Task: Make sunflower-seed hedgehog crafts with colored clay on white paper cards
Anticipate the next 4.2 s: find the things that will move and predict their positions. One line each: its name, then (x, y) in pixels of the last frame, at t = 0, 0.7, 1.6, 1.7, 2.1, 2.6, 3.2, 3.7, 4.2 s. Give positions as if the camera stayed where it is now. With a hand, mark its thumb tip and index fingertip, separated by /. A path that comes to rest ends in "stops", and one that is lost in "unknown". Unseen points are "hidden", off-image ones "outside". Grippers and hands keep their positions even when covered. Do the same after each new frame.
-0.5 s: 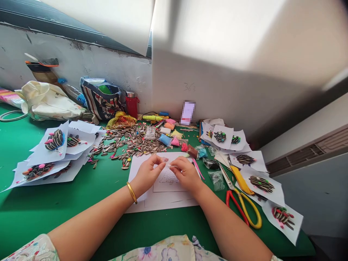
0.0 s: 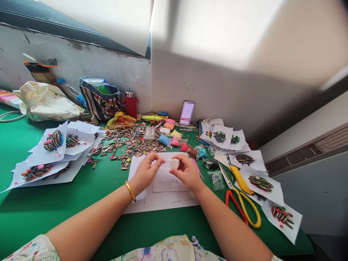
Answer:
left hand: (162, 159)/(161, 162) (164, 162)/(163, 161) (166, 164)/(162, 167) (164, 162)/(161, 165) (164, 162)/(161, 166) (161, 158)/(165, 164) (166, 164)/(166, 159) (168, 168)/(167, 167) (166, 164)/(167, 162)
right hand: (169, 170)/(172, 160) (172, 166)/(172, 161) (177, 163)/(176, 161) (175, 165)/(176, 161) (174, 167)/(173, 164) (174, 164)/(175, 162) (173, 164)/(176, 161) (170, 170)/(172, 167) (172, 166)/(175, 162)

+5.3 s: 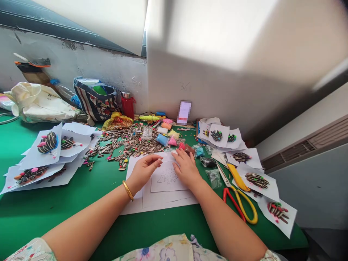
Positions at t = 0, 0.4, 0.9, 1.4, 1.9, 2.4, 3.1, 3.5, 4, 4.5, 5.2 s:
small clear bag of white clay: (173, 154) (170, 157) (176, 159) (171, 163) (169, 154) stops
small piece of white clay: hidden hidden hidden (156, 155) (160, 158) (164, 166) stops
left hand: (163, 161)/(163, 160) (162, 159)/(164, 161) (161, 160)/(159, 160) (159, 157)/(157, 156) (160, 158)/(160, 159) (165, 163)/(163, 172) (168, 168)/(166, 172) stops
right hand: (175, 163)/(171, 154) (172, 168)/(166, 160) (177, 162)/(174, 155) (170, 166)/(169, 162) (174, 166)/(168, 154) (166, 171)/(164, 166) (167, 171)/(165, 169) (166, 171)/(165, 166) (169, 168)/(166, 167) stops

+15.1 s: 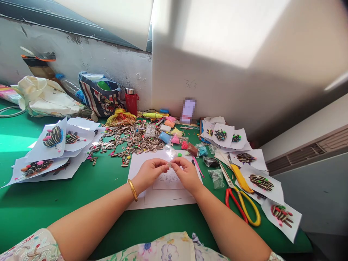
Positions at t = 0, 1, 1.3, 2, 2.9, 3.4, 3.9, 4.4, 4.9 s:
right hand: (172, 164)/(170, 165) (167, 172)/(166, 161) (168, 171)/(164, 165) (167, 171)/(167, 160) (171, 166)/(171, 167) (172, 165)/(172, 169) (168, 170)/(166, 164) stops

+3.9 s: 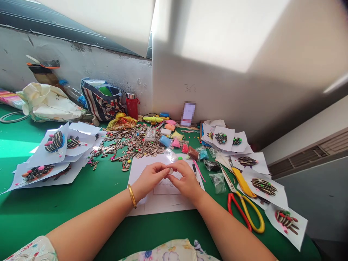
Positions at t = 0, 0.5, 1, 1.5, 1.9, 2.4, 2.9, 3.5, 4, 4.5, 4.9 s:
small piece of white clay: (170, 170) (172, 171) (171, 169) (171, 169) (172, 170) (170, 169) (170, 168) (172, 174) (172, 177) (168, 180) (167, 179)
left hand: (171, 169)/(170, 173) (173, 172)/(172, 174) (172, 170)/(170, 174) (172, 171)/(169, 174) (172, 172)/(170, 171) (171, 169)/(169, 171) (171, 171)/(172, 169) (163, 179)/(171, 171) (166, 174)/(172, 168) (160, 177)/(168, 172) (159, 180)/(165, 177)
right hand: (169, 175)/(167, 168) (170, 175)/(166, 171) (169, 175)/(168, 168) (174, 170)/(173, 173) (174, 170)/(174, 173) (173, 171)/(173, 174) (174, 168)/(174, 170) (173, 172)/(172, 172) (175, 174)/(174, 174) (171, 178)/(168, 179) (170, 176)/(167, 178)

